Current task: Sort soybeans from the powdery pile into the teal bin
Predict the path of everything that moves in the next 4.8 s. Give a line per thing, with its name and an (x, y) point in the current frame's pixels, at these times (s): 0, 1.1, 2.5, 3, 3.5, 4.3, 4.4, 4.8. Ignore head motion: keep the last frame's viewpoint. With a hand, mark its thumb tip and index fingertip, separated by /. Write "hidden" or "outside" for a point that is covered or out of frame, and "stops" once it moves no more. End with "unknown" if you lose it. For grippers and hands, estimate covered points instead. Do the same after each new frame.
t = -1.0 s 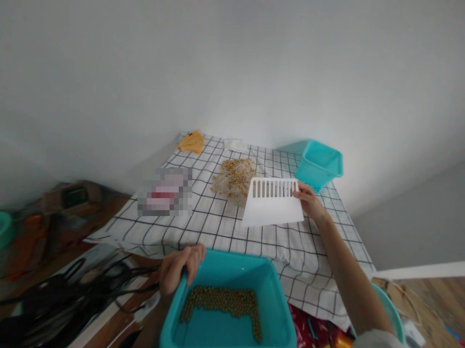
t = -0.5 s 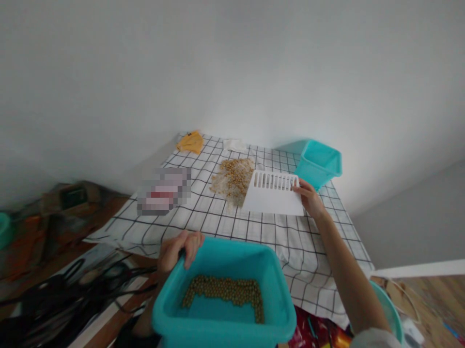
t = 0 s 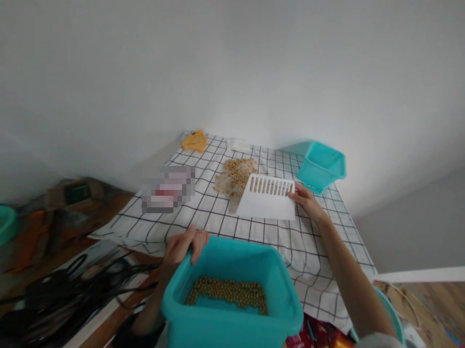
white slotted plastic scraper: (267, 198) (283, 180) (278, 187) (279, 188) (279, 190) (278, 193) (279, 192) (287, 191)
right hand: (288, 195)/(284, 192) (302, 183)/(301, 178) (299, 186)/(297, 180) (299, 187)/(298, 181) (300, 188)/(299, 182) (298, 190)/(298, 188) (299, 190)/(298, 187) (308, 187)/(308, 188)

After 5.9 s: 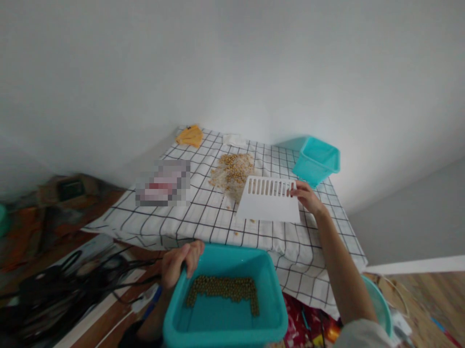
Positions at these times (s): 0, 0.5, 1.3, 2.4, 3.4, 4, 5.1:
white slotted plastic scraper: (270, 199) (263, 194) (266, 194) (268, 183) (260, 197) (261, 195) (280, 175)
teal bin containing soybeans: (226, 295) (228, 298) (226, 296) (227, 285) (213, 292) (216, 293) (222, 283)
left hand: (188, 243)/(187, 279) (189, 242)/(187, 279) (187, 240)/(185, 275) (186, 226)/(185, 263) (178, 231)/(175, 267) (182, 237)/(178, 275) (182, 229)/(184, 265)
right hand: (290, 194)/(290, 195) (287, 194)/(288, 196) (289, 190)/(291, 194) (291, 185)/(291, 189) (283, 193)/(284, 199) (285, 192)/(285, 197) (299, 178)/(299, 181)

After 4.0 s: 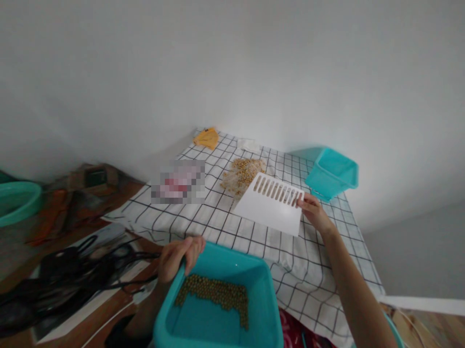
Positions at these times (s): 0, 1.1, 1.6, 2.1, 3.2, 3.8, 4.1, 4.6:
white slotted plastic scraper: (271, 203) (292, 184) (291, 184) (285, 181) (290, 184) (286, 183) (292, 181) (281, 186)
teal bin containing soybeans: (219, 301) (226, 291) (227, 288) stops
left hand: (191, 237)/(183, 276) (192, 229)/(191, 266) (192, 226)/(191, 263) (193, 223)/(190, 259) stops
right hand: (297, 203)/(297, 207) (312, 190)/(312, 192) (308, 188)/(306, 191) (301, 186)/(298, 188) (309, 186)/(306, 191) (308, 188)/(306, 193) (314, 187)/(311, 192) (305, 190)/(304, 196)

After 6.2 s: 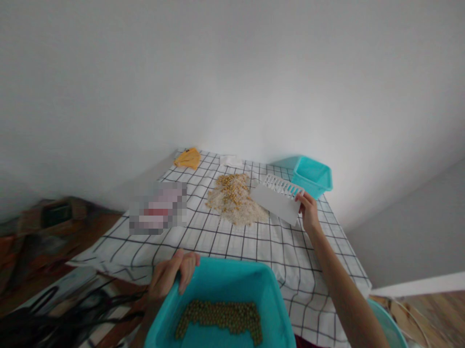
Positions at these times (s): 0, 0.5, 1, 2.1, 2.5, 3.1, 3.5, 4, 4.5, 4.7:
white slotted plastic scraper: (278, 198) (276, 196) (275, 198) (279, 197) (277, 198) (275, 197) (278, 193) (269, 191) stops
right hand: (298, 195)/(298, 202) (298, 196)/(299, 202) (296, 197)/(298, 204) (299, 195)/(300, 202) (298, 196)/(299, 203) (298, 196)/(298, 204) (296, 193)/(294, 199) (286, 193)/(284, 198) stops

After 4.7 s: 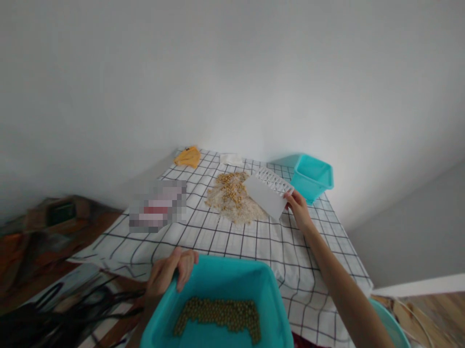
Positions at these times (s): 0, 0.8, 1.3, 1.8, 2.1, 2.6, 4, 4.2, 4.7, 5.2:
white slotted plastic scraper: (269, 192) (269, 193) (273, 194) (260, 202) (255, 219) (264, 202) (265, 202) (264, 203) (263, 204) (262, 209)
teal bin containing soybeans: (219, 313) (219, 308) (219, 308) (207, 318) (208, 321) (208, 321) (211, 316) stops
left hand: (178, 248)/(177, 293) (176, 248)/(177, 289) (177, 249)/(177, 291) (167, 267)/(161, 315) (166, 268)/(163, 314) (162, 265)/(159, 311) (174, 250)/(169, 296) stops
right hand: (286, 194)/(284, 198) (292, 195)/(291, 201) (294, 193)/(293, 199) (284, 202)/(284, 208) (279, 211)/(281, 217) (289, 198)/(289, 205) (288, 200)/(290, 207) (288, 201)/(290, 208) (288, 201)/(290, 209) (286, 204)/(288, 211)

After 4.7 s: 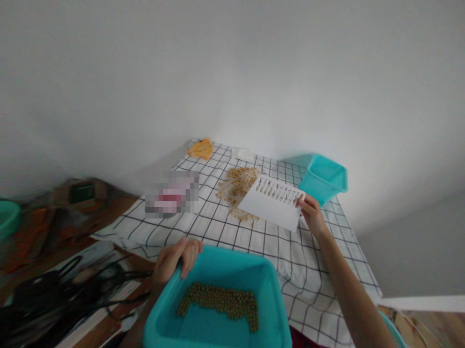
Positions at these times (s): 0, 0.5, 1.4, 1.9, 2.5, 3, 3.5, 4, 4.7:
white slotted plastic scraper: (273, 201) (271, 206) (270, 211) (276, 204) (270, 210) (269, 228) (281, 195) (263, 220) (274, 200)
teal bin containing soybeans: (219, 304) (220, 303) (220, 304) (232, 326) (237, 322) (237, 320) (230, 319) (219, 316) (220, 306)
left hand: (185, 238)/(181, 279) (186, 238)/(182, 279) (185, 239)/(181, 280) (203, 261)/(192, 303) (202, 258)/(198, 300) (200, 255)/(194, 297) (187, 254)/(183, 299) (185, 250)/(179, 292) (182, 241)/(182, 282)
right hand: (299, 201)/(300, 208) (297, 203)/(298, 210) (295, 205)/(296, 212) (301, 201)/(302, 207) (295, 204)/(295, 210) (293, 215)/(292, 220) (309, 195)/(308, 203) (286, 212)/(287, 217) (300, 198)/(302, 205)

